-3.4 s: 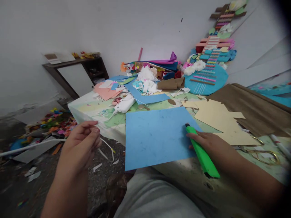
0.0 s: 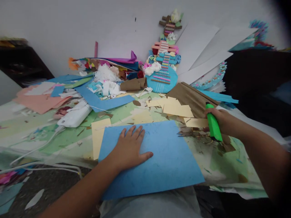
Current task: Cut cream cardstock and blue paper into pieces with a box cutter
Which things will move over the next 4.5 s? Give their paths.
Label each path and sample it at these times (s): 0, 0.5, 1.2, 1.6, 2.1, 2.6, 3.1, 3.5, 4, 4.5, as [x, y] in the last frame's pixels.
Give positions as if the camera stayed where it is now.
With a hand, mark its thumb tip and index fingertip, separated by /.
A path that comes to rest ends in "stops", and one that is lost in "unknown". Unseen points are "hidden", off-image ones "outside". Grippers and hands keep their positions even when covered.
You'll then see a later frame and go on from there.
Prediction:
green box cutter: [213, 123] [206, 114] [197, 101] [166, 127] [175, 115] [184, 111] [177, 117] [184, 120] [175, 126] [170, 123]
cream cardstock rectangle: [178, 110] [179, 112] [181, 114] [145, 129] [132, 138] [136, 136] stops
cream cardstock strip: [197, 123] [207, 125] stops
left hand: [151, 153]/[144, 131] [151, 153]/[144, 131] [139, 142]/[142, 132] [138, 133]/[138, 125] [134, 143]/[128, 140] [145, 134]/[142, 121] [143, 131]/[144, 122] stops

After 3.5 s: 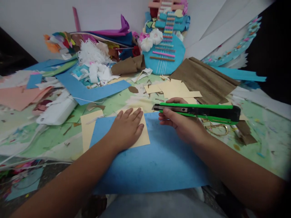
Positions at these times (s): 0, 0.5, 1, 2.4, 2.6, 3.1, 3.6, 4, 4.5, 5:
green box cutter: [196, 111] [182, 117] [175, 114] [179, 112] [181, 111] [182, 111] [181, 110] [181, 110] [174, 115] [172, 116]
right hand: [164, 108]/[168, 103] [153, 115]/[156, 111] [148, 113]/[151, 107] [150, 109]/[156, 106] [151, 108]/[157, 106] [152, 107]/[157, 106] [153, 107]/[158, 106] [153, 107]/[158, 106] [148, 113]/[153, 110] [147, 114]/[152, 111]

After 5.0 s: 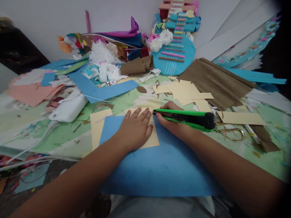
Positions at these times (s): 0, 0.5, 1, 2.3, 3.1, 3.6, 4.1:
green box cutter: [184, 117] [187, 119] [190, 122] [204, 139] [216, 160] [183, 119] [170, 120]
large blue paper sheet: [159, 156] [159, 156] [159, 156] [159, 156] [159, 156] [159, 156] [158, 163]
cream cardstock rectangle: [145, 130] [144, 129] [144, 129] [144, 128] [144, 128] [140, 131] [128, 134]
left hand: [151, 125]/[151, 112] [151, 125]/[151, 111] [151, 125]/[151, 111] [151, 125]/[150, 111] [151, 125]/[151, 111] [147, 126]/[148, 113] [142, 130]/[149, 117]
right hand: [157, 114]/[162, 112] [156, 116]/[163, 116] [157, 121]/[164, 121] [160, 136]/[168, 137] [163, 150]/[172, 152] [162, 116]/[161, 106] [157, 117]/[154, 104]

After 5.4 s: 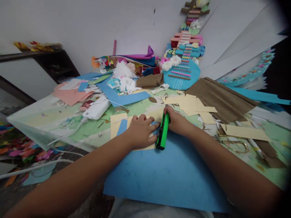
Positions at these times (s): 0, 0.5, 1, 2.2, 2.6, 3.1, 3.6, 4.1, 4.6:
green box cutter: [163, 130] [163, 128] [180, 114] hidden [208, 115] [216, 118] [194, 113] [191, 113] [189, 115]
left hand: [158, 136]/[160, 124] [158, 134]/[159, 124] [157, 132]/[158, 121] [156, 123]/[155, 125] stops
right hand: [164, 124]/[165, 115] [164, 124]/[166, 115] [171, 111]/[182, 106] unknown

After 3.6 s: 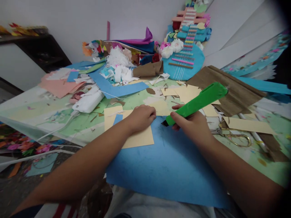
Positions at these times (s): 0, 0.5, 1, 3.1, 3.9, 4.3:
green box cutter: [196, 105] [194, 105] [191, 107] [220, 104] [173, 120] [201, 104]
small blue paper rectangle: hidden hidden hidden hidden [184, 133] [190, 121]
left hand: [154, 116]/[154, 118] [154, 115]/[154, 118] [155, 115]/[154, 119] [158, 118]/[157, 117] [159, 148]/[158, 115] [159, 150]/[158, 114]
right hand: [171, 113]/[171, 109] [170, 111]/[171, 109] [165, 115]/[168, 112] [196, 99]/[193, 91] [166, 115]/[166, 110] [187, 96]/[191, 93]

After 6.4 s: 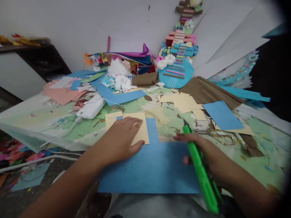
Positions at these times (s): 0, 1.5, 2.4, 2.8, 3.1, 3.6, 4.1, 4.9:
green box cutter: [201, 168] [243, 158] [251, 150] [241, 151] [188, 150] [175, 148] [174, 149] [191, 147]
large blue paper sheet: [150, 160] [172, 164] [202, 164] [193, 156] [202, 157] [194, 151] stops
cream cardstock rectangle: [135, 129] [143, 170] [168, 171] [165, 146] [169, 142] [161, 140] stops
left hand: [143, 147]/[144, 128] [123, 176]/[139, 172] [152, 198]/[162, 176] [153, 159]/[162, 147] [166, 169]/[166, 145] [154, 164]/[158, 143] [157, 157]/[157, 143] [160, 131]/[157, 130]
right hand: [183, 153]/[181, 141] [226, 153]/[235, 143] [217, 139]/[228, 131] [219, 138]/[219, 129] [179, 145]/[175, 133] [166, 144]/[164, 136] [164, 144]/[163, 136] [182, 132]/[176, 126]

